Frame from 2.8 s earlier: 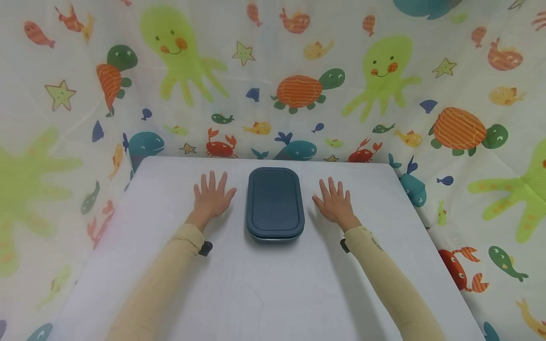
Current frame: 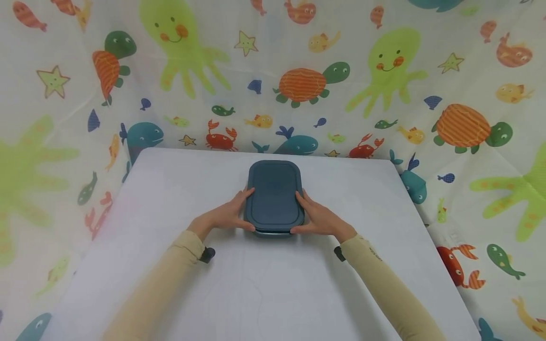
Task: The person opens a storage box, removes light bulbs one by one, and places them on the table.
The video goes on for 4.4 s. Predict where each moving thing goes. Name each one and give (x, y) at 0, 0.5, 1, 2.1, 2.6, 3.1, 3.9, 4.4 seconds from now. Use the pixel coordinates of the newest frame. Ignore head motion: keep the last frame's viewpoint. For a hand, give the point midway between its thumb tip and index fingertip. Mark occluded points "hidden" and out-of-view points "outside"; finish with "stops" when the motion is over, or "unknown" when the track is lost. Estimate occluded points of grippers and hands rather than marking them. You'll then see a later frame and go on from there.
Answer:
dark blue box lid: (274, 195) (259, 189) (227, 193) (209, 202) stops
left hand: (250, 208) (232, 206) (200, 214) (185, 227) (185, 217) (193, 206) (232, 202) (248, 210)
right hand: (289, 211) (274, 211) (238, 217) (218, 225) (226, 216) (244, 205) (258, 198) (272, 201)

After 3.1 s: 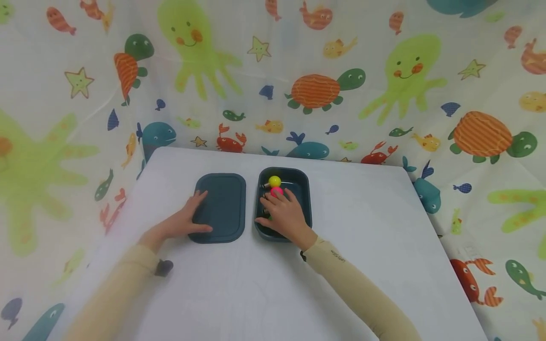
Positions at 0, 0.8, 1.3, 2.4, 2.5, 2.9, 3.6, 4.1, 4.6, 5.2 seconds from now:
yellow light bulb: (274, 182) (274, 182) (274, 182) (274, 182) (274, 182) (273, 184) (273, 183) (287, 176) (320, 168) (352, 174)
left hand: (203, 211) (242, 208) (258, 216) (258, 220) (258, 219) (258, 220) (259, 220) (260, 223) stops
right hand: (254, 210) (268, 204) (283, 207) (279, 184) (278, 183) (274, 182) (270, 184) (287, 174) (318, 166) (352, 172)

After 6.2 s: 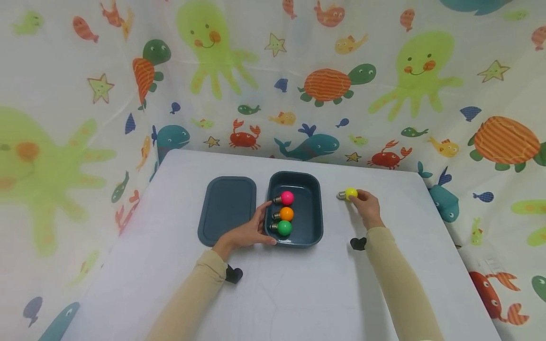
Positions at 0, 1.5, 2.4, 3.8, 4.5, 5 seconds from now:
right hand: (351, 194) (328, 170) (293, 178) (282, 195) (282, 196) (288, 197)

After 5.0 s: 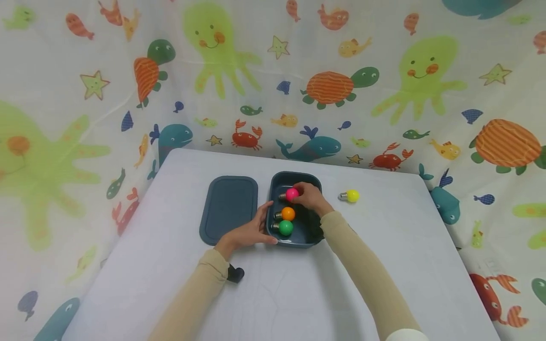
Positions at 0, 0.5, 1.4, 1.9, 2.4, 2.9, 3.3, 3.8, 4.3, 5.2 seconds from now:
pink light bulb: (291, 195) (294, 187) (318, 180) (336, 183) (350, 189) (357, 194) (356, 204) (355, 209) stops
right hand: (288, 194) (292, 187) (316, 179) (334, 181) (350, 187) (357, 193) (357, 202) (355, 208) (355, 208) (354, 196)

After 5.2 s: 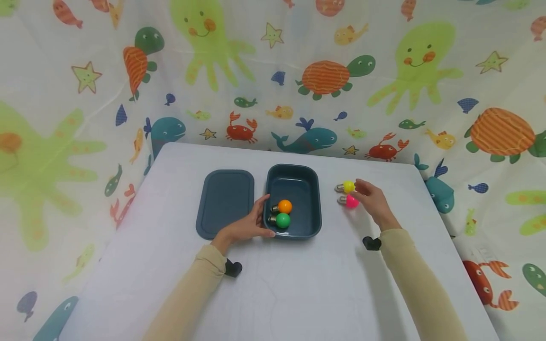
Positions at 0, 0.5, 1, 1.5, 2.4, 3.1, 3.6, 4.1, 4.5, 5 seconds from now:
right hand: (350, 187) (336, 181) (321, 178) (306, 179) (291, 184) (284, 189) (282, 192) (280, 199) stops

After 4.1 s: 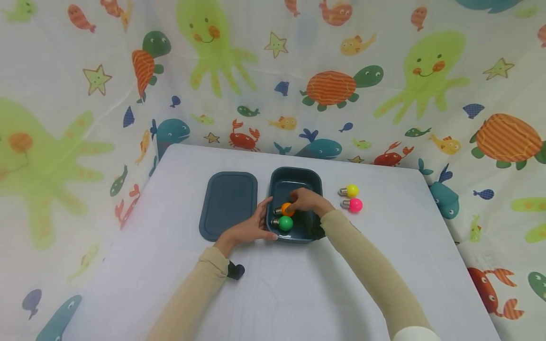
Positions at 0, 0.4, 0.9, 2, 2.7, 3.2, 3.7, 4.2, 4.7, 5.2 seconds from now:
orange light bulb: (287, 209) (288, 212) (288, 211) (296, 197) (305, 187) (320, 187) (342, 190) (359, 199) (360, 211) (356, 216)
right hand: (283, 204) (283, 207) (285, 208) (293, 195) (304, 184) (319, 183) (343, 188) (361, 197) (362, 209) (359, 215)

